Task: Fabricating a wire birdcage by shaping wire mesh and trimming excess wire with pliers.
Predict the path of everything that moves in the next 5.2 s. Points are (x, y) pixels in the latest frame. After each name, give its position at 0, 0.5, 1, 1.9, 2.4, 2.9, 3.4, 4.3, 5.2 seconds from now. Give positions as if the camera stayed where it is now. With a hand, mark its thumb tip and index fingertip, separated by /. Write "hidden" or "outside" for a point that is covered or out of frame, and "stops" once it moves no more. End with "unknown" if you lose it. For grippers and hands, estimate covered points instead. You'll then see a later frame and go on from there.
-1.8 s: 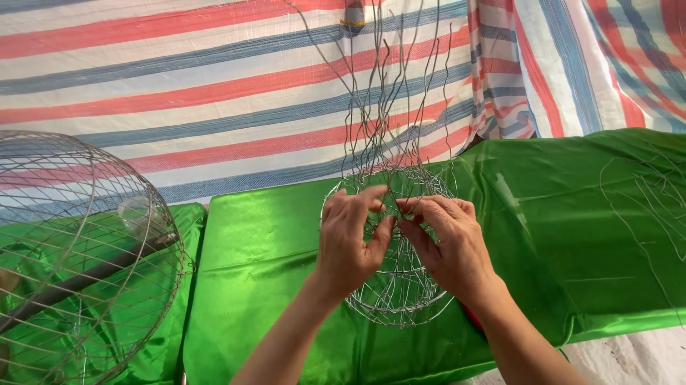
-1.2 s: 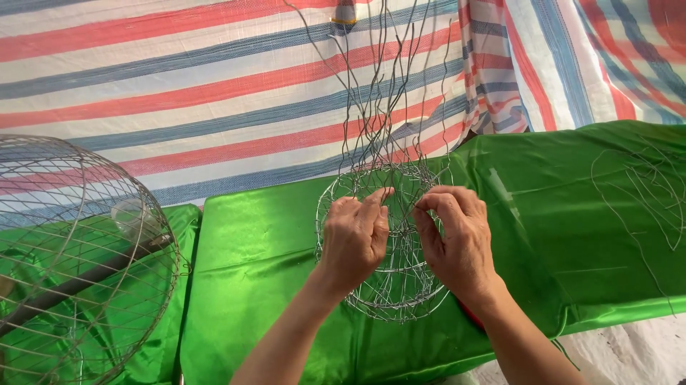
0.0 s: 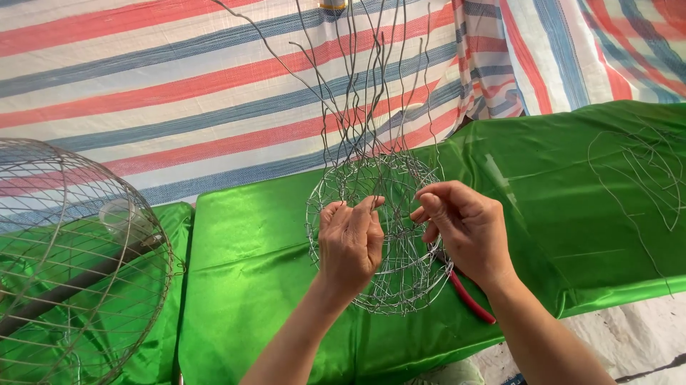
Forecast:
small unfinished wire birdcage: (381, 232) (381, 232) (381, 231) (388, 232) (382, 232) (368, 224) (368, 223) (332, 211) (340, 197)
left hand: (371, 217)/(381, 199) (370, 220)/(379, 204) (373, 222)/(383, 204) (383, 223)/(392, 207) (367, 215)/(373, 211) (363, 194)/(368, 193) (375, 225)/(367, 193) (370, 213)/(357, 179) (296, 184)/(296, 173)
right hand: (422, 198)/(416, 199) (429, 186)/(419, 204) (429, 191)/(420, 209) (428, 198)/(429, 217) (408, 221)/(409, 216) (400, 214)/(407, 186) (385, 217)/(403, 188) (350, 184)/(376, 95) (384, 145)/(402, 102)

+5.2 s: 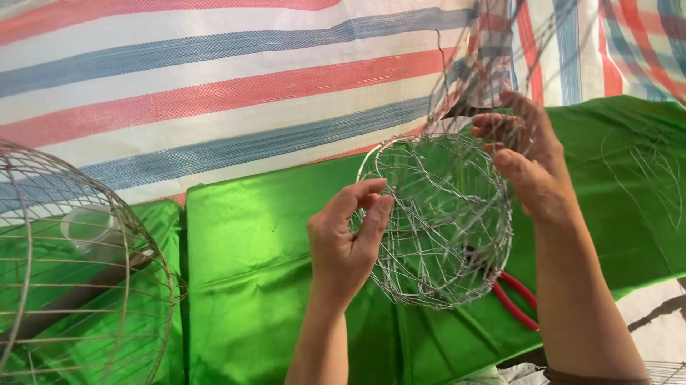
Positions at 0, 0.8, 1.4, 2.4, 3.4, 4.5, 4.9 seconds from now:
small unfinished wire birdcage: (434, 217) (469, 233) (454, 224) (470, 232) (460, 224) (457, 222) (455, 221)
left hand: (387, 203)/(383, 187) (429, 298)/(414, 278) (418, 295)/(417, 286) (462, 276)/(452, 276) (458, 266)/(447, 269) (466, 271)/(444, 276) (470, 274)/(443, 279)
right hand: (497, 154)/(502, 96) (530, 164)/(542, 101) (554, 256)/(589, 219) (478, 283)/(487, 257) (475, 270)/(485, 257) (481, 247)/(532, 224) (477, 244)/(534, 213)

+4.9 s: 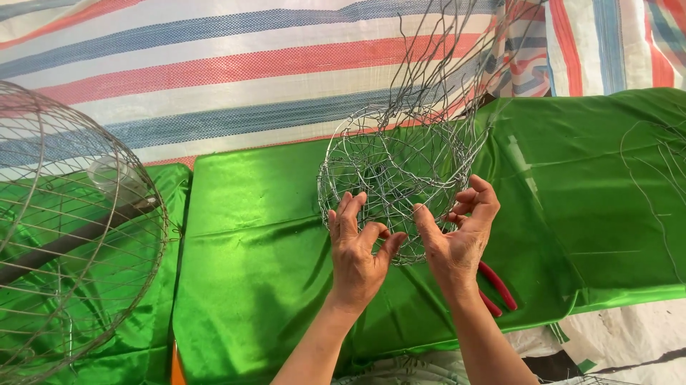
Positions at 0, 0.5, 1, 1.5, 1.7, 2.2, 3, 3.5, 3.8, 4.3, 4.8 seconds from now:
small unfinished wire birdcage: (398, 184) (399, 185) (396, 182) (393, 182) (393, 180) (394, 182) (393, 182) (400, 179) (411, 180) (386, 183) (337, 182)
left hand: (406, 233)/(385, 239) (407, 237)/(386, 233) (393, 242)/(375, 226) (376, 257)/(353, 244) (378, 255)/(357, 239) (364, 253)/(361, 241) (331, 252)/(319, 231) (344, 248)/(339, 231) (348, 249)/(346, 233) (345, 269)/(337, 248) (349, 279)/(344, 262)
right hand: (418, 207)/(473, 180) (421, 209)/(469, 182) (420, 213)/(461, 190) (424, 237)/(461, 217) (416, 245)/(448, 221) (407, 247)/(426, 232) (413, 244)/(422, 236) (440, 223)/(443, 232) (466, 215)/(462, 224) (448, 208)/(444, 216) (398, 185)/(400, 196)

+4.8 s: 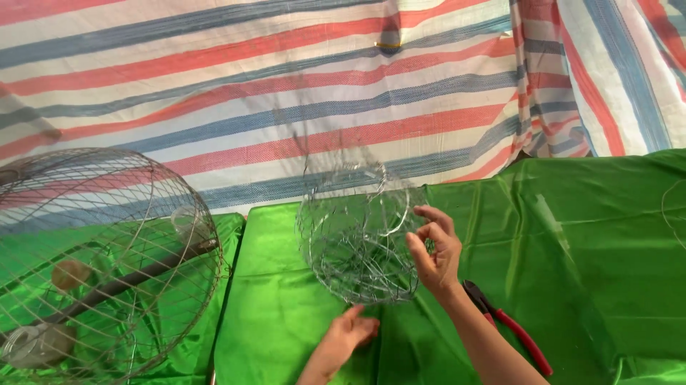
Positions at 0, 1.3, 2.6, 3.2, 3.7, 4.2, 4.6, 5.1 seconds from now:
small unfinished wire birdcage: (360, 231) (383, 224) (373, 224) (372, 227) (371, 232) (364, 237) (365, 239) (358, 239)
left hand: (371, 323)/(368, 308) (352, 194)/(350, 181) (332, 186)/(328, 170) (332, 189)/(334, 176) (331, 194)/(335, 180) (331, 194)/(334, 183) (322, 190)/(323, 179) (338, 212)/(330, 182)
right hand: (413, 235)/(416, 246) (424, 257)/(431, 246) (444, 231)/(469, 198) (435, 216)/(438, 190) (429, 215)/(431, 201) (413, 233)/(417, 202) (413, 236)/(423, 205) (415, 223)/(419, 197)

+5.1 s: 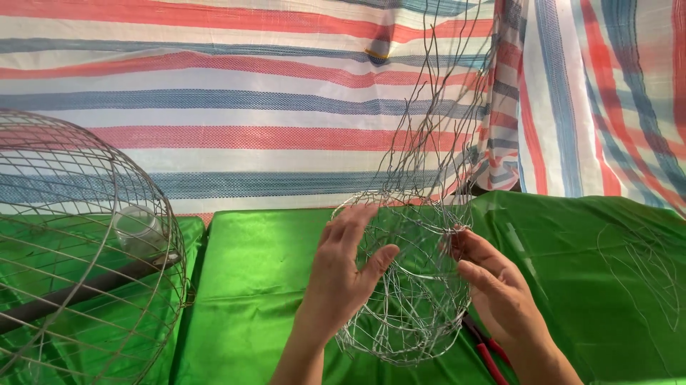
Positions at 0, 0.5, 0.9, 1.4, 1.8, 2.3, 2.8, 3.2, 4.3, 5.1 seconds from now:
small unfinished wire birdcage: (400, 278) (415, 267) (404, 265) (402, 278) (395, 280) (405, 283) (382, 285) (385, 287) (378, 249) (395, 254)
left hand: (394, 250)/(375, 209) (405, 257)/(384, 209) (396, 247)/(388, 210) (404, 268)/(401, 250) (402, 261)/(403, 241) (401, 255)/(376, 206) (442, 318)/(389, 211) (465, 288)/(427, 155) (418, 168)/(418, 183) (484, 239)/(429, 152)
right hand: (465, 265)/(456, 233) (469, 259)/(465, 221) (396, 311)/(417, 246) (391, 356)/(401, 300) (475, 314)/(489, 298) (471, 276)/(494, 216) (433, 310)/(461, 222) (408, 311)/(444, 225) (477, 332)/(494, 293) (487, 356)/(492, 332)

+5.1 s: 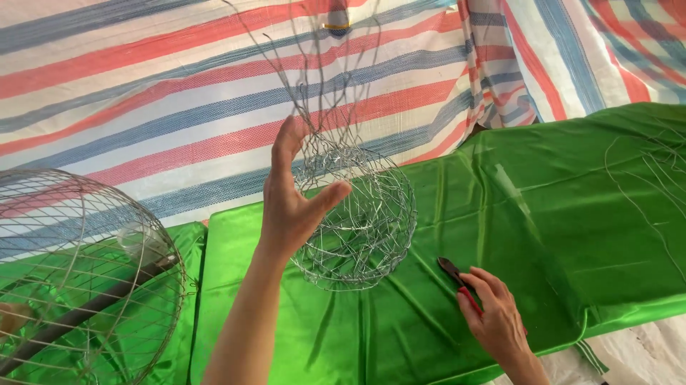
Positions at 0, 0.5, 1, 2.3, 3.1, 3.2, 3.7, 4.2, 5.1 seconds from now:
small unfinished wire birdcage: (350, 218) (348, 217) (348, 217) (348, 217) (348, 217) (348, 217) (342, 215) (341, 214) (335, 212)
red-handled cutting pliers: (467, 289) (468, 284) (469, 287) (406, 282) (423, 254) (426, 254) (418, 254) (413, 233) (409, 219)
left hand: (343, 187)/(287, 120) (308, 223)/(307, 214) (332, 242)/(326, 232) (414, 257)/(409, 270) (337, 234)/(311, 224) (327, 228)/(294, 208) (302, 208)/(271, 185) (302, 209)/(278, 192) (304, 211)/(282, 197)
right hand: (460, 297)/(462, 274) (472, 299)/(477, 279) (469, 307)/(485, 277) (409, 313)/(424, 257) (419, 273)/(405, 247) (420, 271)/(407, 244) (411, 277)/(407, 241) (415, 254)/(405, 218) (416, 237)/(414, 211)

